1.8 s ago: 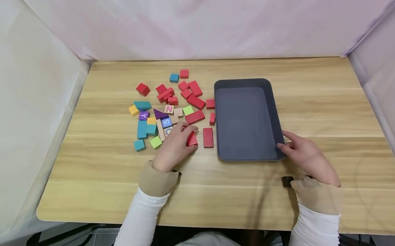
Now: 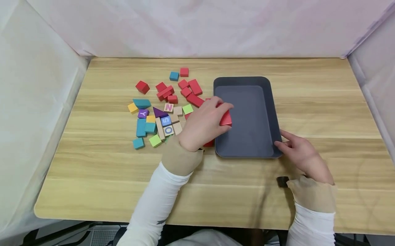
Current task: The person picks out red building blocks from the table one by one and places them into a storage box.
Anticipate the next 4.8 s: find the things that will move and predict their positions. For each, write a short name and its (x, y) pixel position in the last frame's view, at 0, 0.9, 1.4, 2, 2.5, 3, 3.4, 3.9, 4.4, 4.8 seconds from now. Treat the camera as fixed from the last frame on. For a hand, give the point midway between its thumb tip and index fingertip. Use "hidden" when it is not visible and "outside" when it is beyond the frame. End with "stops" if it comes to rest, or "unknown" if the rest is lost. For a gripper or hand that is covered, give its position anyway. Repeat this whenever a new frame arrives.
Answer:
thick red rectangular block: (226, 118) (253, 139) (259, 142) (258, 140) stops
left hand: (232, 119) (256, 142) (261, 146) (263, 144) (252, 141) (236, 131) (210, 114) (211, 118) stops

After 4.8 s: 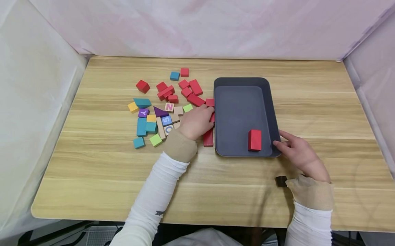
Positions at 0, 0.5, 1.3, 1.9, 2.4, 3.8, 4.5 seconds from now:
small red block: (212, 118) (210, 113) (224, 126) (240, 140) (253, 152) (261, 151) (258, 151)
left hand: (214, 117) (211, 117) (224, 130) (244, 150) (253, 153) (257, 153) (226, 119)

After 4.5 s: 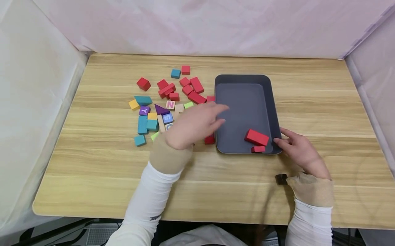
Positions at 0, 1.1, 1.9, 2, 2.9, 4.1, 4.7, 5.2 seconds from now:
long red rectangular block: (197, 113) (197, 113) (201, 113) (202, 113) (204, 110) (242, 139) (247, 145) (249, 146)
left hand: (227, 117) (204, 111) (203, 114) (204, 114) (205, 111) (243, 140) (248, 143) (249, 145)

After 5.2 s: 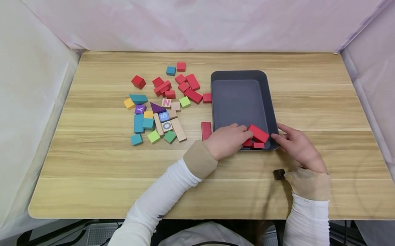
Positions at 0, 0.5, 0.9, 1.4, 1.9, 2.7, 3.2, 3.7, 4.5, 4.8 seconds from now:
long red rectangular block: (206, 131) (206, 131) (206, 131) (206, 131) (206, 131) (205, 135) (209, 119) (207, 119) (218, 113) (229, 121)
left hand: (247, 141) (245, 142) (241, 136) (217, 112) (207, 115) (212, 121) (211, 115) (206, 119) (220, 115) (231, 122)

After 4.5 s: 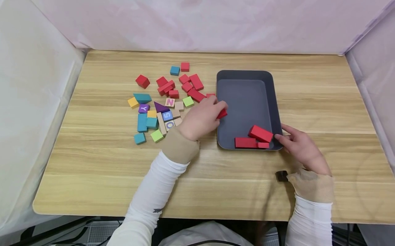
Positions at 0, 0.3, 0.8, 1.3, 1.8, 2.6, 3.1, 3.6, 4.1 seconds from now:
long red rectangular block: (222, 113) (232, 121) (237, 134) (236, 137) (234, 136) (236, 139) (236, 137) (228, 138) (228, 138)
left hand: (223, 116) (234, 123) (237, 136) (234, 138) (235, 137) (238, 138) (238, 138) (231, 123) (197, 100)

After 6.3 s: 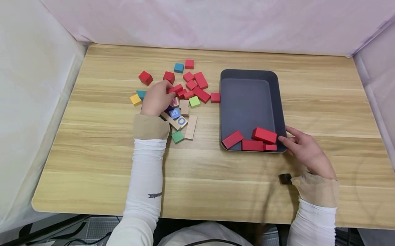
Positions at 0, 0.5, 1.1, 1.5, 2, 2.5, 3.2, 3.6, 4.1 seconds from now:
long red rectangular block: (175, 90) (178, 84) (187, 80) (194, 82) (231, 104) (239, 119) (243, 127) stops
left hand: (173, 90) (177, 85) (189, 79) (200, 85) (233, 105) (240, 119) (241, 126) (243, 126) (240, 122)

